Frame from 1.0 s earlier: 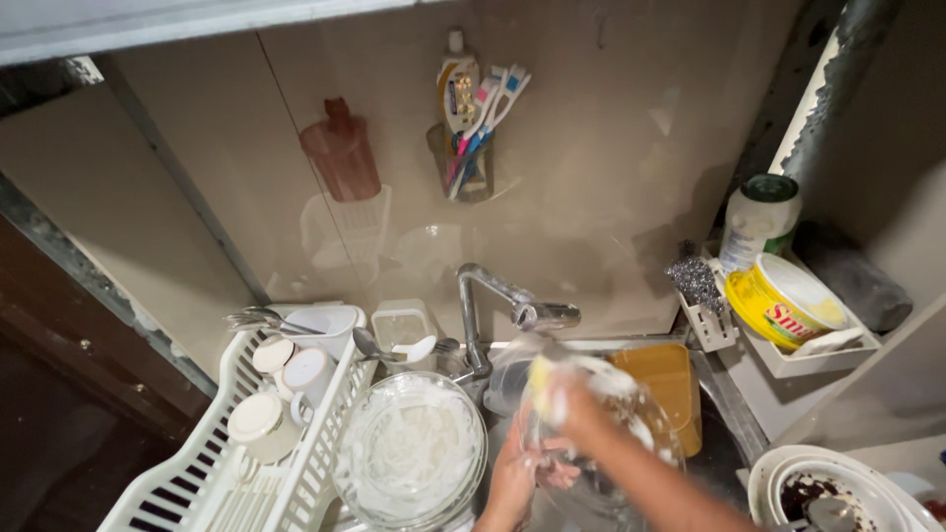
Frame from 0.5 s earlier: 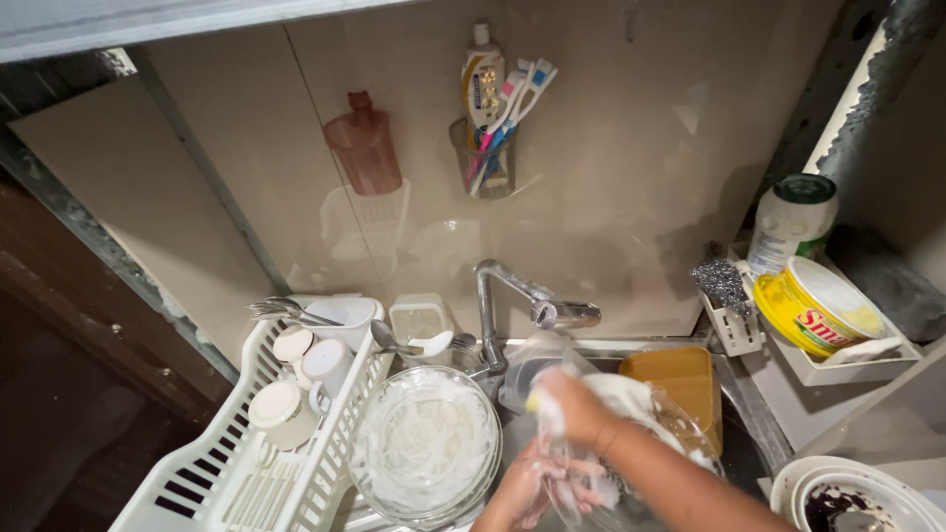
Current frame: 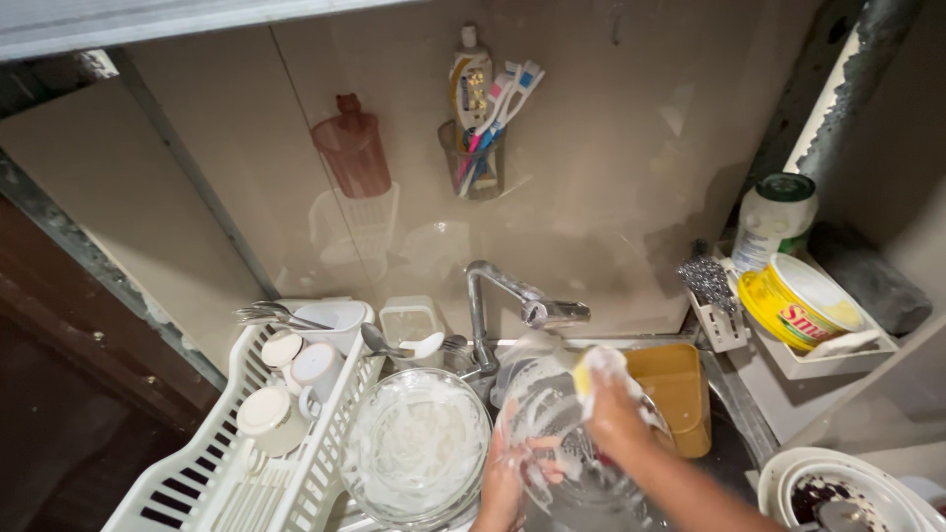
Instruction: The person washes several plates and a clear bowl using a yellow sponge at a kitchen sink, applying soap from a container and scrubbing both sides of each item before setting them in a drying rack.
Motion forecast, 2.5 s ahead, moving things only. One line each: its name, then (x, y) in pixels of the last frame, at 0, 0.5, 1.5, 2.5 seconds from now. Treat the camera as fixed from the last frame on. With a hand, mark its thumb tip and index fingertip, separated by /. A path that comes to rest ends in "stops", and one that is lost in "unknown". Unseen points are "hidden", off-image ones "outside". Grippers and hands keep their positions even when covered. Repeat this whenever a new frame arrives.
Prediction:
clear glass plate: (582, 446) (533, 412) (573, 430) (565, 425)
yellow sponge: (594, 378) (595, 411) (559, 382) (533, 472)
left hand: (525, 447)/(515, 404) (480, 419)/(477, 402) (506, 424)/(514, 413) (492, 405)/(504, 396)
right hand: (588, 401)/(594, 365) (592, 460)/(581, 436) (562, 411)/(563, 385) (558, 510)/(540, 465)

